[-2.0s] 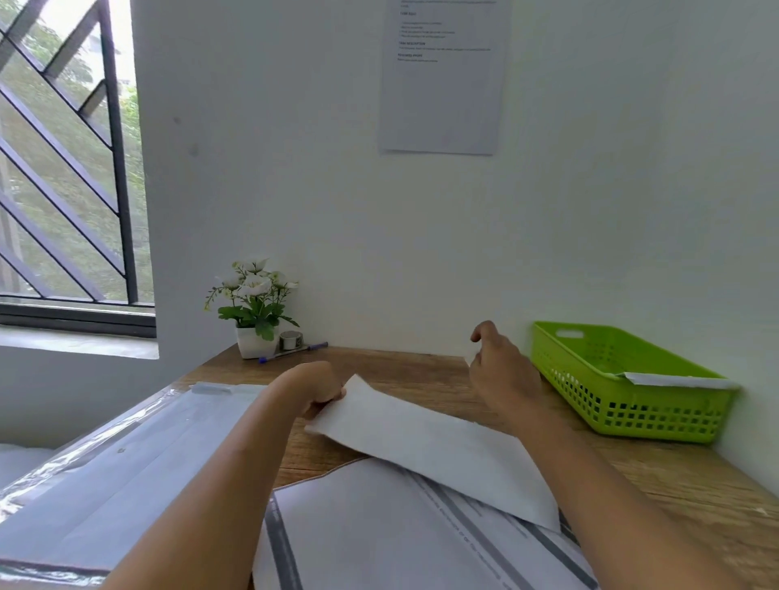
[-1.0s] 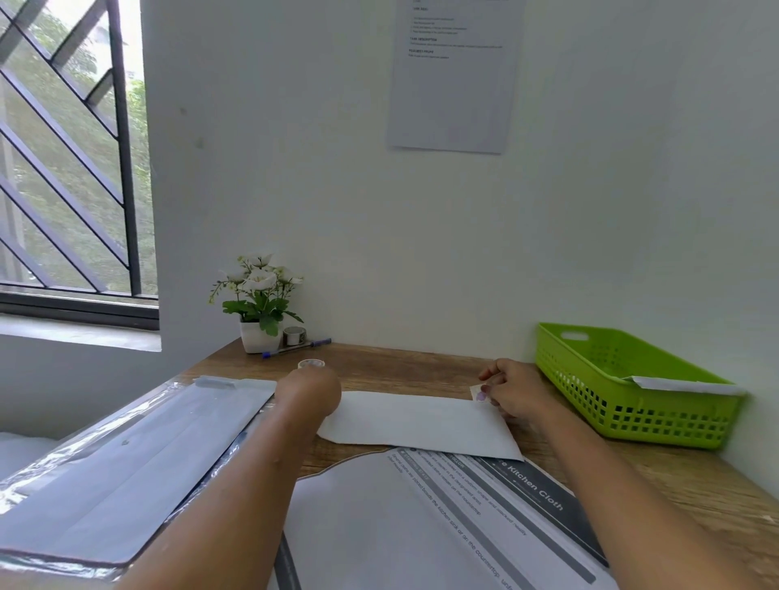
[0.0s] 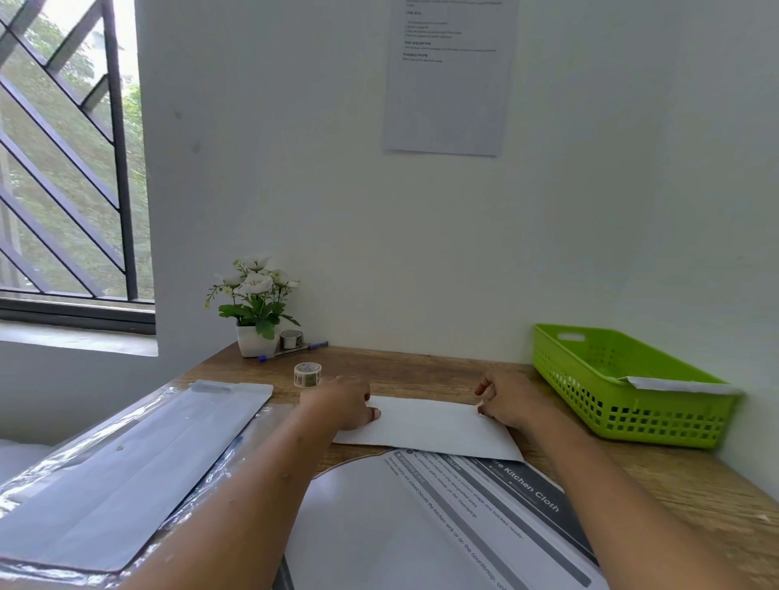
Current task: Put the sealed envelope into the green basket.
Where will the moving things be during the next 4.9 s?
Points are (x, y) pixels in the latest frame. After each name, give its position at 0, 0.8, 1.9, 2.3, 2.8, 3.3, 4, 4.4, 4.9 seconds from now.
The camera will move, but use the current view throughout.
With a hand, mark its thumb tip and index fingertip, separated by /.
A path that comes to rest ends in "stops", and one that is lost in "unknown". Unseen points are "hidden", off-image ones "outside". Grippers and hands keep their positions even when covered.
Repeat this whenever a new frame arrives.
right hand: (478, 412)/(477, 395) (475, 412)/(484, 394) (478, 419)/(485, 404) (481, 406)/(490, 404) (487, 403)/(492, 404) (475, 401)/(490, 403) (487, 402)/(492, 402) (484, 404)/(492, 404) (485, 396)/(495, 400)

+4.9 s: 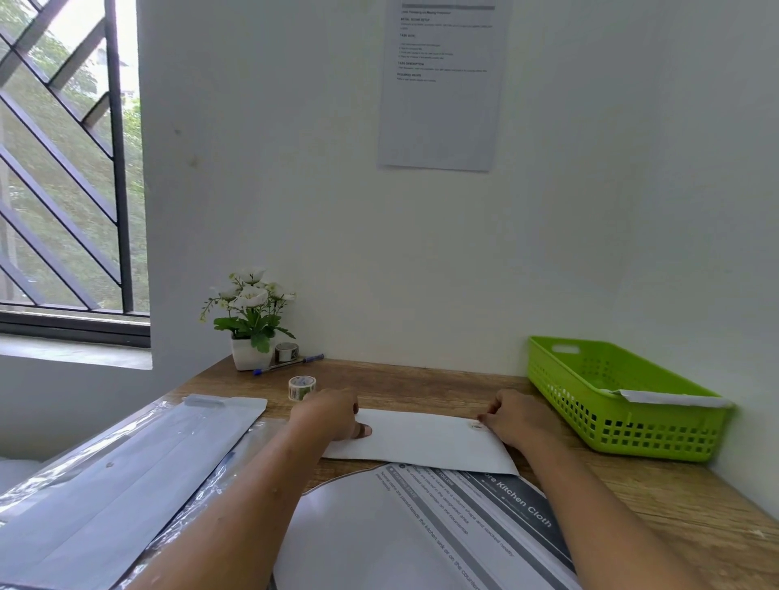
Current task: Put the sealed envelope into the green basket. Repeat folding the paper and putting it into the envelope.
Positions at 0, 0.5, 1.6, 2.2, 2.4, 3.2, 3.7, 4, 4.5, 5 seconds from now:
white sealed envelope: (414, 439) (413, 438) (405, 431) (407, 383) (408, 321) (521, 310) (672, 395) (642, 394) (670, 404) (670, 404)
small postage stamp: (475, 426) (477, 425) (466, 413) (454, 341) (425, 249) (480, 263) hidden hidden hidden hidden
printed paper sheet: (421, 536) (421, 536) (421, 536) (421, 536) (421, 536) (421, 536) (442, 525) (414, 496) (414, 481) (415, 451)
left hand: (368, 428)/(352, 406) (369, 431)/(342, 401) (376, 428)/(329, 402) (368, 354)/(361, 367) (356, 332)/(354, 339) (483, 402)/(478, 381) (474, 474)/(449, 437) (430, 434)/(395, 414) (368, 405)/(381, 388) (363, 370)/(372, 351)
right hand: (480, 409)/(490, 413) (482, 407)/(490, 413) (462, 410)/(491, 411) (472, 381)/(495, 378) (445, 357)/(448, 374) (555, 345)/(548, 328) (715, 378)/(715, 384) (675, 372)/(702, 361) (507, 334)/(511, 339) (461, 381)/(488, 338)

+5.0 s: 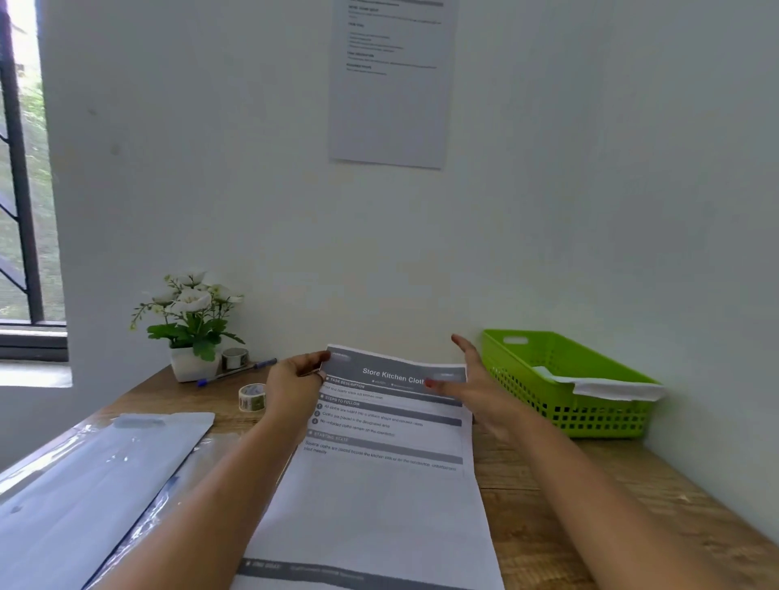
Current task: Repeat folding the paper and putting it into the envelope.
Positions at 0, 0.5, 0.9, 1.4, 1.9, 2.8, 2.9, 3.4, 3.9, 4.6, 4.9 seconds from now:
printed paper sheet: (380, 456) (389, 455) (412, 465) (412, 468) (413, 465) (439, 499) (438, 498) (427, 472) (438, 493) (447, 485) (449, 484)
left hand: (322, 374)/(330, 354) (324, 361)/(325, 352) (368, 392)/(367, 390) (363, 383)/(363, 386) (346, 368)/(341, 384) (402, 451)/(384, 442) (405, 439)/(389, 437) (393, 391)/(390, 407) (406, 447)/(398, 426) (385, 463)/(375, 430) (385, 470)/(373, 431)
right hand: (422, 379)/(447, 334) (424, 400)/(421, 367) (421, 389)/(424, 385) (407, 391)/(403, 388) (406, 395)/(416, 408) (382, 481)/(363, 438) (395, 461)/(368, 424) (392, 400)/(366, 401) (375, 480)/(365, 445) (408, 476)/(405, 432) (409, 482)/(407, 437)

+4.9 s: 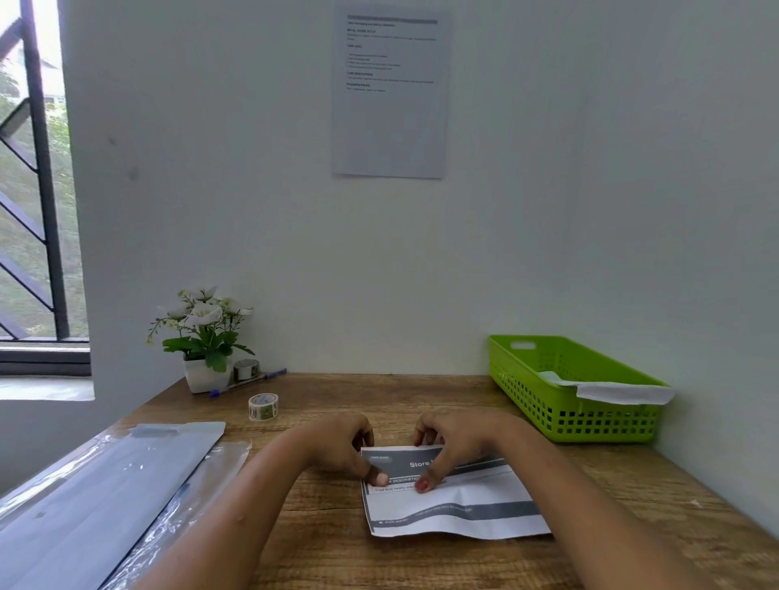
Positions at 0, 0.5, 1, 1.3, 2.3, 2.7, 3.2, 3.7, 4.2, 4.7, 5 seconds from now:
printed paper sheet: (453, 490) (453, 491) (430, 456) (429, 466) (437, 461) (443, 459) (443, 459) (442, 459) (440, 458) (438, 458) (466, 454)
left hand: (389, 476)/(378, 439) (386, 455)/(385, 433) (350, 426)/(370, 432) (364, 425)/(381, 439) (393, 461)/(385, 426) (393, 461)/(384, 426) (394, 460)/(385, 425) (394, 460)/(380, 425) (394, 460)/(379, 425) (394, 464)/(372, 430) (373, 463)/(358, 440)
right hand: (412, 488)/(411, 444) (410, 466)/(414, 434) (407, 431)/(405, 426) (383, 472)/(392, 450) (410, 465)/(417, 446) (431, 446)/(458, 449) (440, 438)/(466, 449) (435, 439)/(458, 425) (437, 432)/(454, 415) (405, 434)/(414, 423) (368, 453)/(358, 442)

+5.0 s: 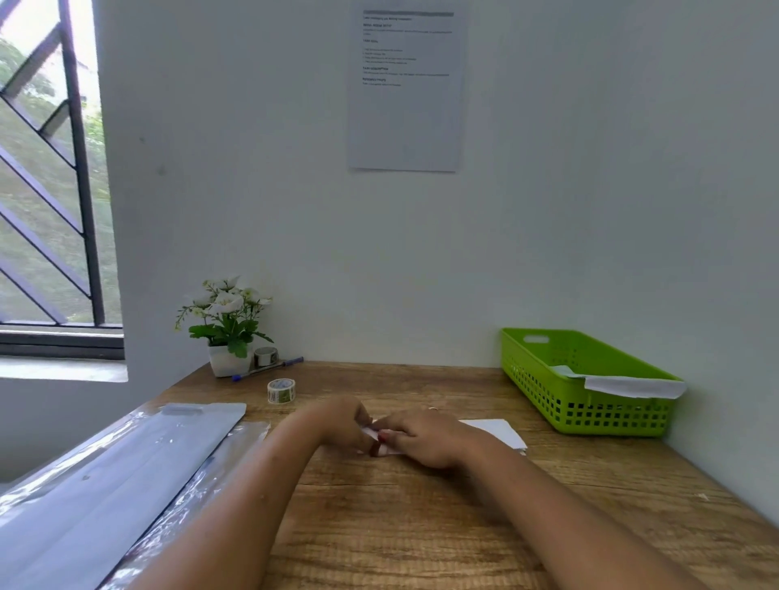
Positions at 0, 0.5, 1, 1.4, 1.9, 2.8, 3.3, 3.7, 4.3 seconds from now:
printed paper sheet: (469, 435) (450, 450) (450, 450) (450, 450) (450, 450) (450, 450) (444, 436) (448, 445) (451, 473)
white open envelope: (122, 484) (122, 484) (153, 472) (193, 468) (199, 474) (316, 440) (359, 449) (370, 454) (375, 446)
left hand: (384, 446)/(371, 425) (260, 466)/(203, 433) (240, 449)/(225, 423) (219, 457)/(174, 420) (225, 451)/(170, 429) (324, 392)/(313, 379) (348, 410)/(357, 396) (375, 435)/(352, 407) (382, 424)/(357, 409)
right hand: (380, 437)/(371, 427) (335, 445)/(333, 420) (285, 447)/(288, 418) (234, 462)/(236, 440) (236, 460)/(234, 439) (331, 389)/(338, 360) (402, 438)/(400, 400) (408, 437)/(436, 418) (406, 433)/(417, 422)

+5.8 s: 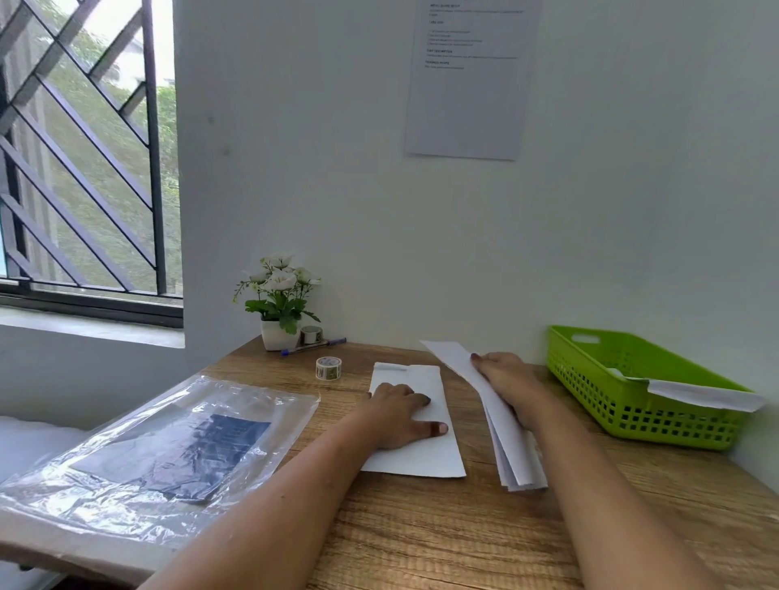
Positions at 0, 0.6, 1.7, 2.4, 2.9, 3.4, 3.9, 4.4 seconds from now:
printed paper sheet: (499, 417) (486, 442) (482, 443) (483, 440) (482, 444) (483, 442) (466, 429) (460, 430)
white open envelope: (411, 420) (409, 408) (404, 408) (406, 408) (402, 408) (403, 406) (381, 387) (378, 387)
left hand: (444, 424)/(426, 395) (441, 430)/(436, 411) (436, 461)/(444, 427) (429, 445)/(440, 409) (415, 443)/(435, 414) (421, 436)/(435, 409) (411, 408)/(406, 392) (384, 399)/(391, 386)
right hand: (469, 355)/(465, 375) (440, 387)/(452, 413) (432, 379)/(438, 391) (432, 380)/(430, 417) (426, 385)/(432, 409) (427, 384)/(430, 406) (417, 382)/(414, 402) (409, 393)/(420, 409)

